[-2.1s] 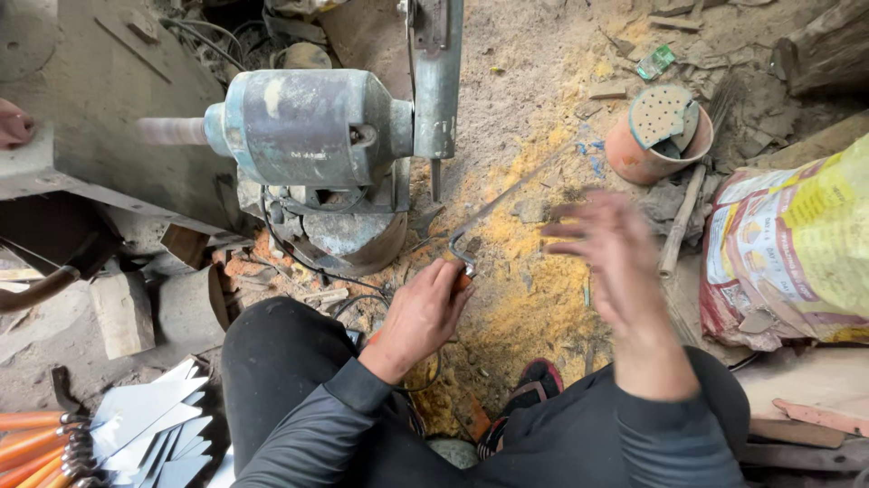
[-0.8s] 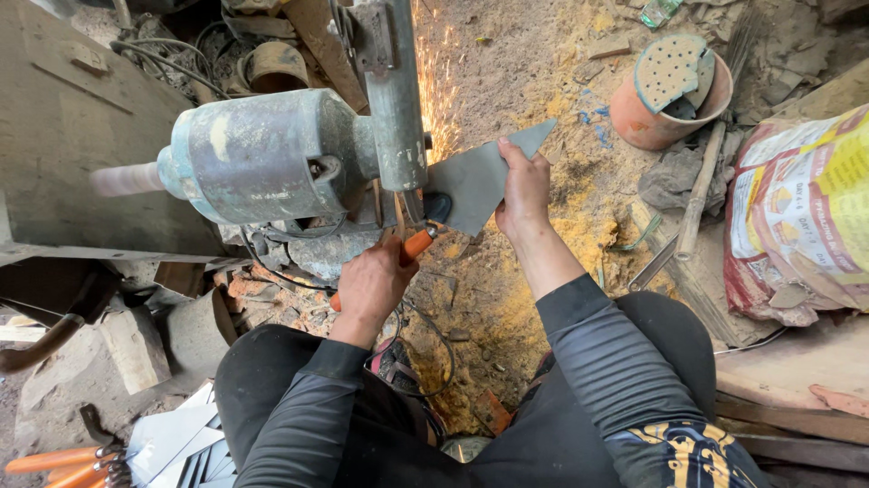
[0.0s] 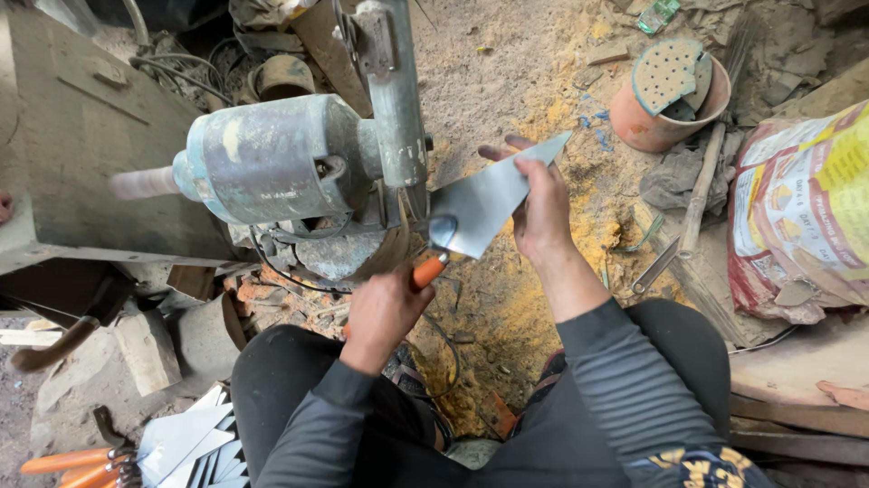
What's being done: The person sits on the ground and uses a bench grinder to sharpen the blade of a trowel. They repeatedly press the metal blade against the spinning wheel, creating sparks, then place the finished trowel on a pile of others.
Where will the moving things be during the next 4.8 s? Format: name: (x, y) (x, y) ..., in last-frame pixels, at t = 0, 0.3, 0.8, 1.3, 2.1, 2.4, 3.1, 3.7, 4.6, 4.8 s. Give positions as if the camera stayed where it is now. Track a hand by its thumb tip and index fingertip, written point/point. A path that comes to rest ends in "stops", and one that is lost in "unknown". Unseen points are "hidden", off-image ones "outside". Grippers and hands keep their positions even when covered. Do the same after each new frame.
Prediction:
steel trowel with orange handle: (462, 220) (454, 194) (447, 180) (461, 199) (476, 222) (467, 214) (467, 198) (462, 209) (465, 184) (457, 172)
left hand: (430, 289)/(411, 286) (443, 266)/(427, 260) (454, 254)/(442, 247) (432, 271)/(411, 268) (449, 294)/(438, 282) (441, 283)/(425, 279) (426, 264)/(416, 253) (426, 274)/(411, 269) (518, 223)/(519, 241) (511, 211)/(514, 221)
right hand: (524, 160)/(508, 152) (516, 114)/(501, 128) (491, 85)/(477, 107) (518, 135)/(499, 134) (576, 163)/(555, 176) (554, 154)/(539, 164) (557, 143)/(536, 152) (548, 154)/(530, 173) (461, 111)/(458, 114) (455, 95)/(457, 100)

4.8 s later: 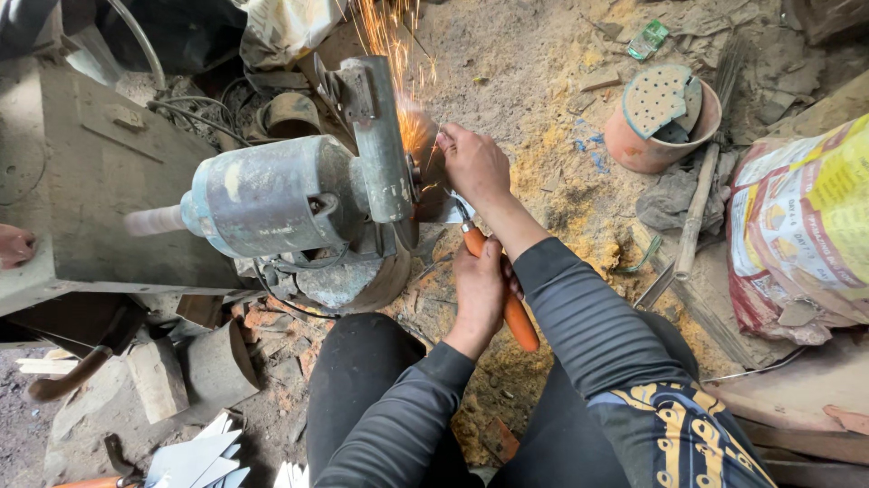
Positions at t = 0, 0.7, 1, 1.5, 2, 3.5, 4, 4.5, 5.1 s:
steel trowel with orange handle: (443, 203) (446, 271) (458, 338) (507, 345) (483, 260) (533, 336) (586, 411) (516, 367) (490, 318)
left hand: (494, 240)/(498, 249) (509, 321)/(507, 329) (542, 412)/(538, 416) (581, 411)/(589, 431) (525, 294)/(522, 306) (518, 403)/(519, 420) (528, 330)/(538, 355) (486, 284)/(492, 303) (450, 251)/(461, 263)
right hand: (438, 132)/(441, 136) (447, 211)/(450, 206) (466, 283)/(466, 270) (528, 274)/(505, 277) (492, 208)/(497, 208) (524, 271)/(514, 288) (555, 358)/(529, 391) (544, 453)/(542, 439) (532, 391)/(554, 386)

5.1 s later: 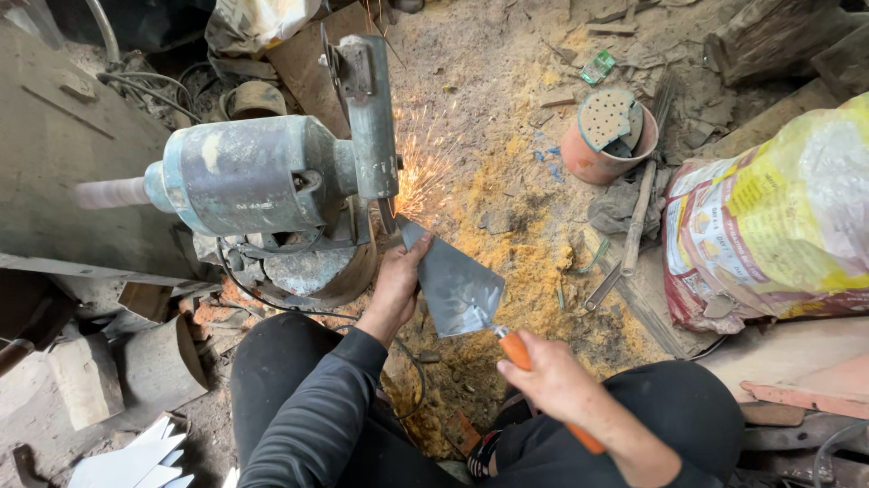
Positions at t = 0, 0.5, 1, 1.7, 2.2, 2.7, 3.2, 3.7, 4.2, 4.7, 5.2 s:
steel trowel with orange handle: (462, 298) (497, 226) (472, 174) (439, 158) (467, 177) (487, 250) (446, 297) (472, 283) (489, 204) (451, 161) (445, 164)
left hand: (426, 235)/(435, 247) (439, 211)/(453, 224) (430, 193)/(441, 193) (421, 191)/(421, 182) (430, 197)/(445, 196) (435, 222)/(451, 239) (418, 239)/(424, 256) (426, 239)/(436, 256) (438, 211)/(456, 221) (431, 189)/(445, 183) (430, 194)/(443, 184)
right hand: (499, 363)/(519, 360) (571, 236)/(578, 229) (527, 135)/(534, 129) (457, 92)/(452, 81) (511, 135)/(515, 127) (560, 274)/(560, 274) (476, 366)/(489, 357) (525, 333)/(535, 329) (555, 188)/(558, 181) (483, 106)/(477, 95) (459, 101)/(449, 91)

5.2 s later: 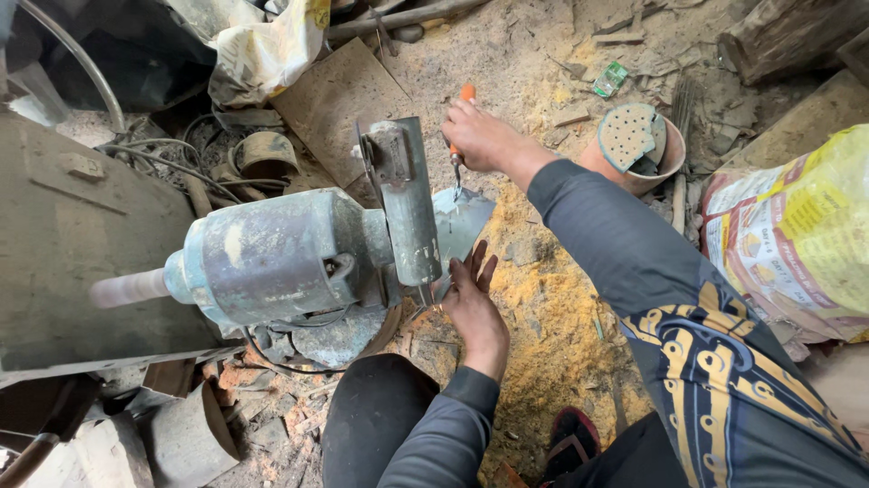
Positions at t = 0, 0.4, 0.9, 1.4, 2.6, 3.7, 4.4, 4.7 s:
steel trowel with orange handle: (462, 220) (518, 272) (498, 325) (458, 301) (468, 302) (469, 308) (522, 361) (521, 410)
left hand: (452, 263)/(464, 246) (515, 340)/(528, 317) (524, 406)/(485, 361) (462, 368)/(431, 340) (462, 364)/(425, 332) (465, 373)/(431, 341) outside/(460, 409) outside
right hand: (469, 146)/(457, 136) (549, 194)/(548, 178) (562, 247)/(545, 229) (471, 204)/(451, 209) (477, 198)/(453, 189) (489, 208)/(477, 184) (542, 250)/(515, 248) outside

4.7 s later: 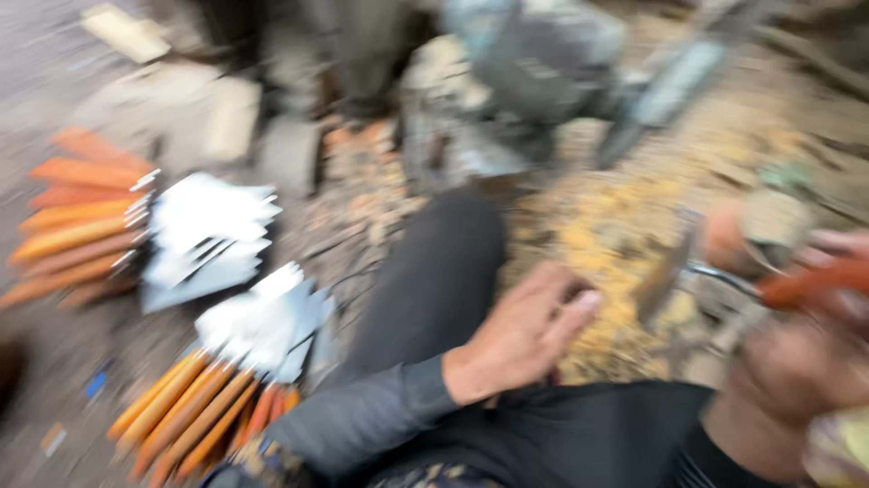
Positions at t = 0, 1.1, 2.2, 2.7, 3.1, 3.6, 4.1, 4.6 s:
steel trowel with orange handle: (676, 268) (247, 305) (261, 309) (261, 309) hidden hidden hidden hidden
steel trowel with orange handle: hidden (146, 179) (203, 139) (585, 85) (767, 290) (686, 247) (691, 226) (694, 207)
left hand: (588, 306)/(585, 292) (212, 358)/(200, 335) (171, 175)/(164, 164) (411, 220)/(420, 183) (600, 263)/(618, 250) (551, 258)/(539, 250) (548, 241)/(539, 231) (550, 227)/(542, 216)
right hand: (784, 277)/(782, 255) (363, 328)/(342, 290) (634, 306)/(637, 301) (667, 330)/(637, 301) (777, 301)/(760, 290) (681, 254)/(676, 250) (674, 228)/(666, 226) (677, 213)/(671, 214)

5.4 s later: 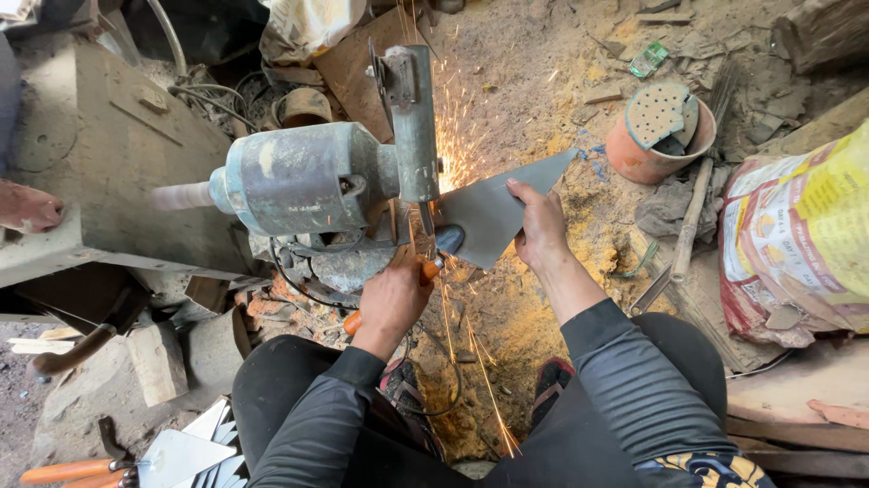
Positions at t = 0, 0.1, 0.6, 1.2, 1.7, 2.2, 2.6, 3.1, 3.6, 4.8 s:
steel trowel with orange handle: (471, 226) (471, 231) (491, 246) (461, 202) (455, 201) (461, 210) (479, 217) (482, 219) (482, 213) (468, 191)
left hand: (428, 281)/(417, 273) (427, 285)/(416, 278) (452, 305)/(440, 300) (458, 266)/(447, 260) (455, 265)/(443, 263) (451, 275)/(439, 272) (448, 276)/(437, 273) (442, 277)/(433, 269) (436, 271)/(425, 267) (527, 237)/(528, 253)
right hand: (514, 181)/(515, 181) (515, 186)/(515, 184) (560, 198)/(540, 177) (507, 128)/(494, 135) (506, 130)/(499, 136) (546, 131)/(532, 145) (569, 156)/(556, 166) (575, 159)/(562, 173) (580, 154)/(566, 168) (465, 122)/(468, 119)

